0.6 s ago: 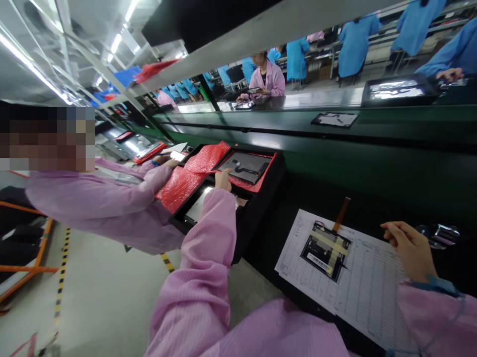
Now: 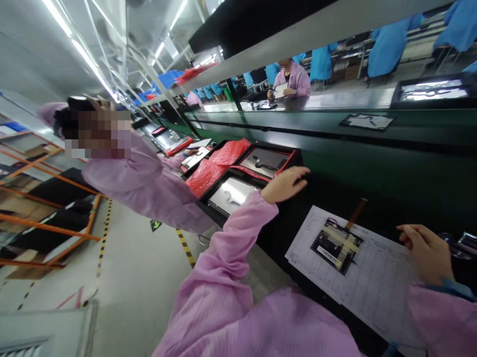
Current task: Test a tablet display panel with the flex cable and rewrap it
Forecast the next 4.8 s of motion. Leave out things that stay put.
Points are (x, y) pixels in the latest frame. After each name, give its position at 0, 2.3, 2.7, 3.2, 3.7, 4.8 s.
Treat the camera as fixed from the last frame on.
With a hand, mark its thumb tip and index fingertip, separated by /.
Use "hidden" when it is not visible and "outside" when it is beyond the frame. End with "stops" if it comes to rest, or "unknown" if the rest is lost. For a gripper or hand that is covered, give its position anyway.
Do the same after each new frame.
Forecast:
red bubble wrap sheet: (204, 177) (204, 177) (199, 167) (191, 152) (179, 131) (293, 197)
left hand: (304, 182)/(310, 174) (237, 167)/(231, 162) unknown

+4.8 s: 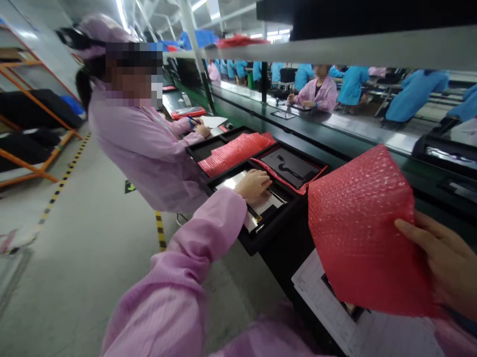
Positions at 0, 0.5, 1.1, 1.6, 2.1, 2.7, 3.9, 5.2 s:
red bubble wrap sheet: (365, 233) (355, 205) (347, 181) (353, 182) (302, 179) (268, 177) hidden (251, 143)
tablet display panel with flex cable: (253, 201) (253, 201) (253, 201) (252, 197) (248, 189) (240, 188) (281, 189) (292, 225)
red bubble wrap sheet: hidden hidden hidden hidden hidden hidden (265, 219) (298, 241)
left hand: (271, 182)/(269, 187) (268, 185)/(266, 190) (270, 182)/(269, 186) (270, 175)/(265, 182) (259, 163)/(250, 177) (245, 155)/(236, 172) (245, 190)/(246, 191) (289, 253)/(281, 249)

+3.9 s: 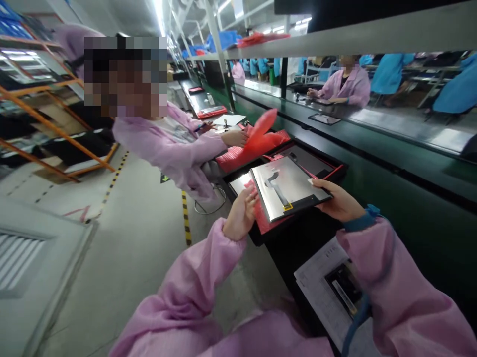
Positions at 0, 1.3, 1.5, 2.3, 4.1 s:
tablet display panel with flex cable: (287, 186) (296, 223) (298, 226) (322, 235) (299, 160)
red bubble wrap sheet: (270, 214) (299, 238) (299, 238) (322, 262) (300, 174)
left hand: (252, 186)/(254, 187) (289, 248)/(283, 243) (291, 253)/(283, 249) (283, 214)/(281, 213) (274, 159)/(269, 158)
right hand: (308, 182)/(312, 182) (334, 232)/(327, 233) (342, 243)/(336, 239) (376, 248)/(367, 235) (323, 153)/(322, 157)

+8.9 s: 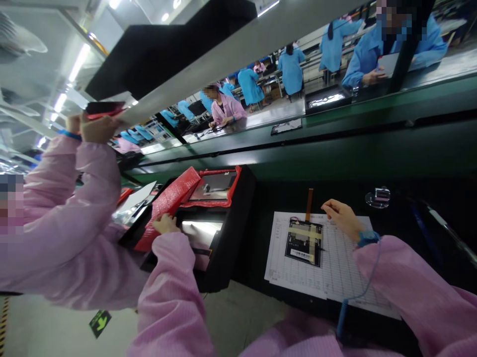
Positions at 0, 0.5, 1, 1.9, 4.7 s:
tablet display panel with flex cable: (200, 239) (200, 239) (200, 239) (200, 239) (321, 241)
left hand: (167, 205)/(165, 208) (164, 207)/(163, 210) (163, 204)/(166, 204) (165, 206)/(168, 207) (323, 254)/(328, 248)
right hand: (322, 206)/(323, 211) (323, 206)/(323, 211) (323, 206)/(323, 210) (322, 207)/(323, 210) (368, 238)/(363, 247)

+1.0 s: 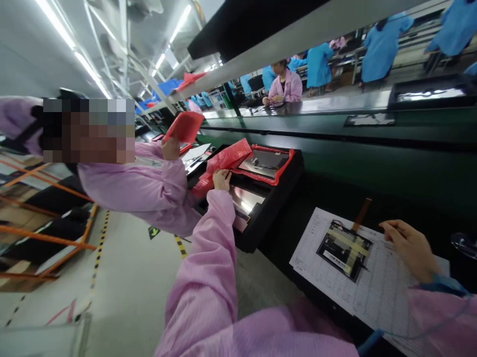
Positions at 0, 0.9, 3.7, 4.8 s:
tablet display panel with flex cable: (243, 203) (243, 203) (377, 263) hidden
red bubble wrap sheet: hidden hidden (326, 240) (408, 291)
left hand: (219, 165)/(221, 166) (220, 167)/(220, 169) (375, 276)/(380, 271) (419, 331)/(415, 321)
right hand: (385, 224)/(380, 228) (382, 225)/(380, 229) (470, 291)/(448, 296) unknown

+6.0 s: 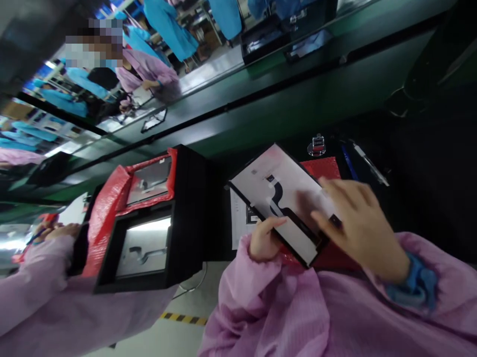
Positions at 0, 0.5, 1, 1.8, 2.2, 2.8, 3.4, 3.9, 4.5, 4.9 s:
tablet display panel with flex cable: (283, 203) (311, 204) stops
left hand: (282, 217)/(286, 216) (286, 202)/(290, 189) (298, 208)/(296, 195) (302, 203)/(303, 196) (301, 203)/(301, 200) (301, 203)/(301, 199) (301, 202)/(301, 199) stops
right hand: (312, 215)/(315, 184) (332, 215)/(332, 206) (329, 214)/(332, 208) (305, 188)/(306, 190) (304, 186)/(304, 189) (304, 187)/(305, 189) (304, 187)/(304, 189) (308, 185)/(305, 187) (306, 188)/(306, 193) (303, 188)/(306, 193)

